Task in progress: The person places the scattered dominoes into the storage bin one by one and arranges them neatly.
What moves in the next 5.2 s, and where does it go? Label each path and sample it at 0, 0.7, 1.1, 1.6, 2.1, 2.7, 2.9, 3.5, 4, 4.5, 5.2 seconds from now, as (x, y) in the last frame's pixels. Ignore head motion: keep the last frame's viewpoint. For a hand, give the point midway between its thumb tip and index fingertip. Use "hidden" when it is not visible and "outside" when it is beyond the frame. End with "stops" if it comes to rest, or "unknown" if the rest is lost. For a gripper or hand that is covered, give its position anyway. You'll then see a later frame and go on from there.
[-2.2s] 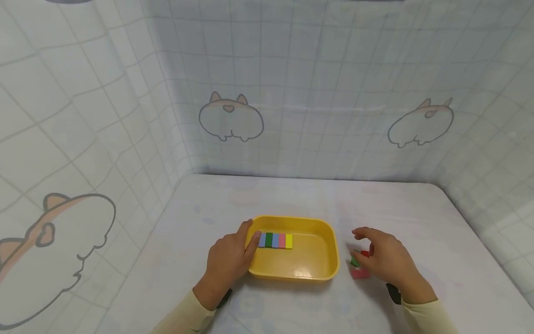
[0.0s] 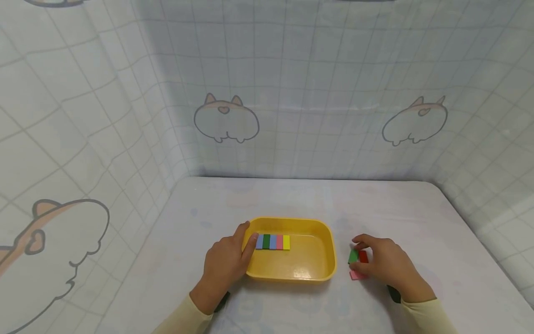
light green domino: (353, 256) (353, 254) (354, 254) (353, 254) (352, 254) (342, 238) (339, 227) (322, 209) (300, 202) (285, 207) (280, 218)
right hand: (345, 258) (346, 258) (346, 258) (345, 258) (344, 257) (335, 238) (333, 228) (316, 214) (296, 207) (280, 212) (272, 221)

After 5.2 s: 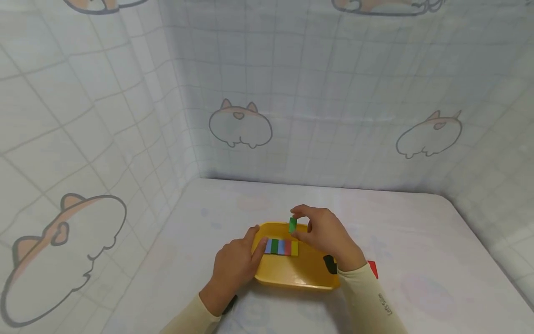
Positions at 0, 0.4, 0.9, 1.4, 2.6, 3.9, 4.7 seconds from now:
light green domino: (293, 225) (294, 239) (301, 246) stops
right hand: (284, 227) (286, 239) (292, 246) (295, 249) (298, 249) (294, 252) (295, 258)

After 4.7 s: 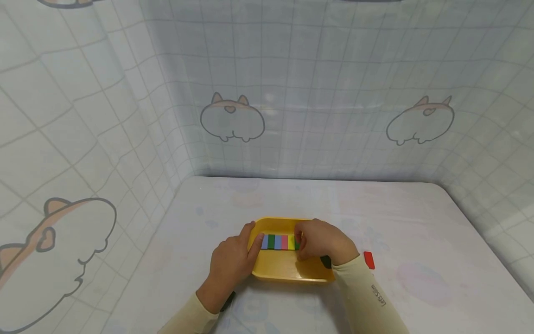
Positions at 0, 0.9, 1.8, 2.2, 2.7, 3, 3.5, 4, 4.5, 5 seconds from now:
right hand: (292, 253) (304, 230) (362, 246) (365, 252) stops

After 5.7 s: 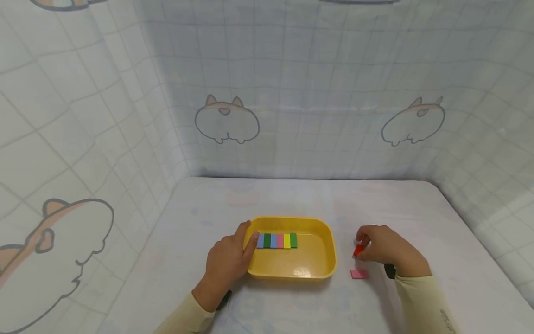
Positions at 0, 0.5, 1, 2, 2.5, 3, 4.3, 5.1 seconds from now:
red domino: (359, 250) (339, 230) (316, 211) (289, 207) (287, 216) (287, 227) (301, 240) (301, 241)
right hand: (352, 253) (336, 235) (311, 218) (284, 213) (282, 222) (283, 231) (294, 241) (293, 240)

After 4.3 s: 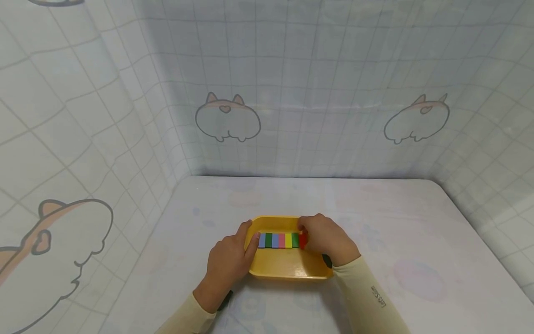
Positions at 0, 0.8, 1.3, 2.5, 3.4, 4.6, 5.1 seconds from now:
right hand: (295, 241) (295, 240) (295, 240) (293, 240) (299, 230) (355, 259) (352, 267)

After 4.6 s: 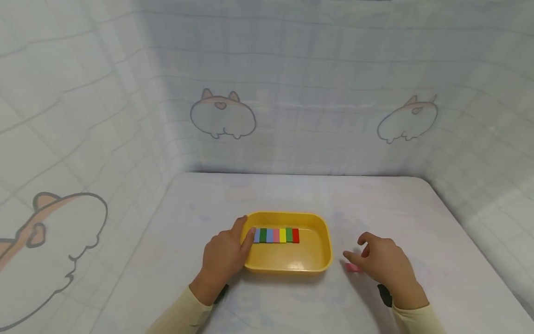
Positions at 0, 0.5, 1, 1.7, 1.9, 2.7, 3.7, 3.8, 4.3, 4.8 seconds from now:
pink domino: (353, 267) (352, 267) (351, 267) (351, 266) (352, 266) (354, 264) (351, 251) (350, 246) (340, 225) (317, 209)
right hand: (347, 254) (343, 262) (343, 265) (343, 265) (344, 266) (345, 267) (342, 250) (341, 246) (332, 226) (310, 212)

